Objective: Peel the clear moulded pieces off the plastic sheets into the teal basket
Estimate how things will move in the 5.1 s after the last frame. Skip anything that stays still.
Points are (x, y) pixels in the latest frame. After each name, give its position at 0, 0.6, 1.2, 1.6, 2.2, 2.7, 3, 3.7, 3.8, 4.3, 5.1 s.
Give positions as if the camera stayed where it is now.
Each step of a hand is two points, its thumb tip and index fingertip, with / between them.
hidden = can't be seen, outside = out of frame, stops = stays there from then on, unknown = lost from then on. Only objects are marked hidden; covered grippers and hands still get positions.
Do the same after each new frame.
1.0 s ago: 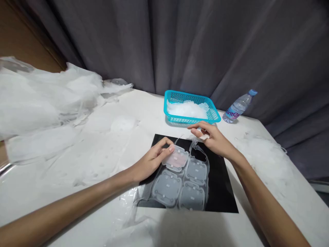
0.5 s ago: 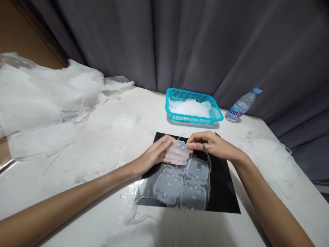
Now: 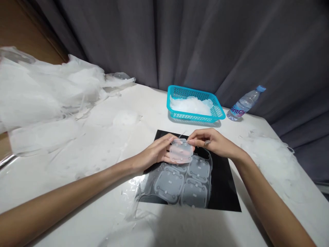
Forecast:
white flat craft blade: (207, 142) (211, 104) (226, 178) (223, 185) (222, 187) (229, 189) (222, 191) (242, 145) (246, 158) (215, 175) (218, 163)
clear moulded plastic sheet: (181, 178) (181, 178) (181, 169) (181, 170) (181, 170) (181, 170) (181, 170) (179, 170) (180, 172) stops
clear moulded plastic piece: (181, 151) (198, 106) hidden hidden hidden hidden hidden hidden hidden hidden hidden
clear moulded plastic piece: (199, 169) (199, 169) (199, 169) (199, 169) (199, 169) (199, 169) (199, 169) (213, 132) (209, 143) (187, 166) (186, 161)
left hand: (175, 136)/(180, 144) (181, 178)/(190, 167) (195, 183)/(196, 157) (194, 183)/(196, 156) (196, 184)/(197, 158) (195, 184)/(196, 158) (194, 184)/(194, 156) (193, 183)/(190, 139) (193, 167)/(187, 145) (191, 157)/(188, 162) (187, 149)/(189, 153)
right hand: (188, 143)/(188, 147) (209, 96)/(207, 103) (204, 175)/(202, 175) (201, 178)/(198, 178) (200, 178)/(195, 179) (206, 180)/(200, 180) (201, 180)/(197, 179) (225, 130)/(219, 132) (221, 140)/(214, 139) (208, 148)/(198, 145) (209, 143)/(203, 144)

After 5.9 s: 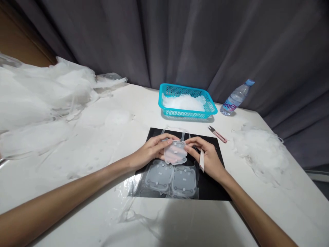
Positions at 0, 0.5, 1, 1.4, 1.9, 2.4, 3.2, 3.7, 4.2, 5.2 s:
white flat craft blade: (202, 160) (202, 158) (201, 160) (199, 162) (208, 117) (210, 164) (194, 172) (198, 175) (195, 177) (211, 156)
clear moulded plastic piece: (176, 152) (177, 152) (176, 151) (177, 151) (191, 108) hidden hidden hidden hidden hidden
clear moulded plastic piece: (166, 155) (166, 155) (166, 155) (166, 155) (166, 155) (166, 155) (166, 155) (166, 155) (166, 155) (171, 145)
left hand: (175, 140)/(179, 142) (175, 140)/(179, 141) (174, 141)/(179, 141) (166, 128)/(179, 140) (180, 170)/(182, 150) (163, 176)/(172, 149) (171, 177)/(175, 147) (171, 178)/(174, 147) (171, 176)/(175, 147) (168, 156)/(163, 154)
right hand: (186, 148)/(185, 145) (186, 146)/(185, 145) (189, 145)/(185, 146) (187, 148)/(187, 149) (200, 107)/(199, 111) (191, 151)/(184, 156) (173, 167)/(173, 169) (178, 167)/(174, 171) (175, 170)/(171, 170) (183, 145)/(179, 146)

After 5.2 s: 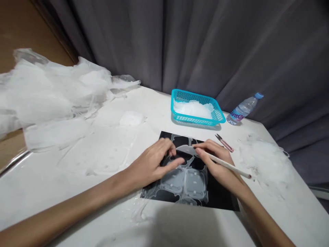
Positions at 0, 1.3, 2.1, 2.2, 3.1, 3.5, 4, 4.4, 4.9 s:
white flat craft blade: (225, 164) (199, 173) (193, 156) (194, 153) (195, 150) (200, 162) (204, 159) (192, 150) (212, 167)
clear moulded plastic piece: (187, 150) (176, 164) (177, 168) (177, 168) (177, 168) (177, 166) (177, 167) (187, 181) (181, 163)
left hand: (183, 160)/(176, 158) (184, 159)/(181, 162) (184, 162)/(178, 168) (184, 163)/(178, 170) (182, 168)/(175, 176) (180, 169)/(176, 173) (179, 165)/(179, 163) (183, 182)/(185, 188) (181, 157)/(180, 159)
right hand: (198, 150)/(193, 151) (193, 157)/(187, 154) (180, 154)/(182, 155) (180, 153)/(181, 153) (185, 151)/(185, 145) (186, 164)/(186, 165) (185, 163)/(190, 164) (195, 147)/(193, 149) (191, 165)/(194, 164)

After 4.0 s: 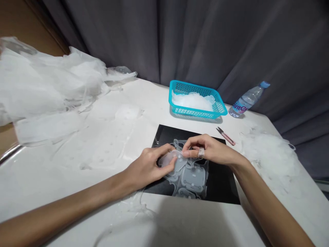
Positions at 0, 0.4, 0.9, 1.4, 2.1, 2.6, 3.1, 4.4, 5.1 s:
white flat craft blade: (201, 152) (190, 143) (210, 160) (206, 164) (205, 166) (205, 163) (206, 159) (230, 136) (217, 93)
clear moulded plastic sheet: (182, 173) (182, 170) (182, 172) (182, 172) (182, 172) (182, 172) (182, 172) (183, 170) (176, 164)
clear moulded plastic piece: (173, 161) (183, 176) (177, 157) (177, 157) (174, 157) (179, 160) (176, 150) (206, 135) hidden
left hand: (175, 159)/(175, 157) (179, 176)/(181, 182) (176, 151)/(176, 153) (176, 155)/(172, 155) (178, 161)/(175, 162) (176, 158)/(175, 159) (171, 146)/(167, 148) (186, 187)/(194, 164) (184, 167)/(183, 146)
right hand: (181, 157)/(187, 158) (193, 140)/(191, 142) (187, 159)/(191, 158) (189, 160)/(193, 157) (181, 157)/(184, 159) (185, 159)/(186, 157) (188, 155)/(189, 155) (214, 127)/(213, 129) (217, 87)/(210, 89)

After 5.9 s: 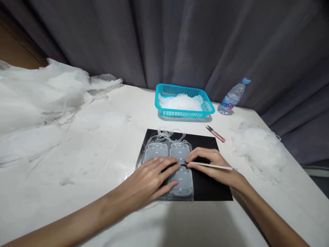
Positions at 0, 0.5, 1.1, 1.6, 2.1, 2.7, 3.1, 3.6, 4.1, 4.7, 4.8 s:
white flat craft blade: (211, 165) (210, 168) (212, 170) (212, 171) (213, 171) (211, 173) (210, 172) (214, 173) (209, 179) (207, 177) (207, 176)
left hand: (175, 182)/(181, 166) (176, 181)/(182, 166) (176, 180)/(183, 165) (176, 180)/(183, 164) (176, 180)/(185, 164) (178, 181)/(185, 166) (178, 180)/(185, 166) (176, 181)/(185, 166) (176, 182)/(185, 167) (175, 165)/(179, 158) (176, 160)/(178, 152)
right hand: (189, 166)/(188, 165) (188, 167)/(186, 168) (191, 166)/(187, 168) (191, 168)/(188, 167) (191, 168)/(190, 167) (188, 168)/(187, 167) (187, 168)/(186, 167) (192, 169)/(190, 168) (188, 167)/(185, 163) (187, 163)/(181, 159) (186, 163)/(180, 159)

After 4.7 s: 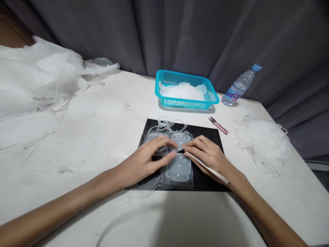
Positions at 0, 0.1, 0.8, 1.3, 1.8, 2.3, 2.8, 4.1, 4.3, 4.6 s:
white flat craft blade: (208, 168) (208, 168) (221, 169) (192, 157) (194, 159) (198, 157) (194, 157) (194, 167) (194, 168) (188, 169)
clear moulded plastic sheet: (167, 157) (167, 157) (166, 161) (166, 162) (169, 162) stops
clear moulded plastic piece: (181, 141) (181, 141) (178, 141) (176, 140) (178, 137) (179, 137) (177, 140) (177, 136) stops
left hand: (175, 156)/(179, 149) (176, 151)/(179, 142) (181, 141)/(177, 131) (180, 139)/(176, 136) (186, 147)/(180, 146) (185, 147)/(183, 146) (182, 148)/(182, 150) (185, 143)/(184, 139) (184, 144)/(182, 138) (184, 141)/(181, 137)
right hand: (188, 154)/(181, 151) (187, 154)/(180, 150) (196, 153)/(185, 150) (186, 148)/(187, 147) (185, 149)/(185, 144) (186, 148)/(189, 150) (193, 148)/(193, 149) (182, 154)/(186, 148) (181, 153)/(182, 153) (182, 152)/(182, 156)

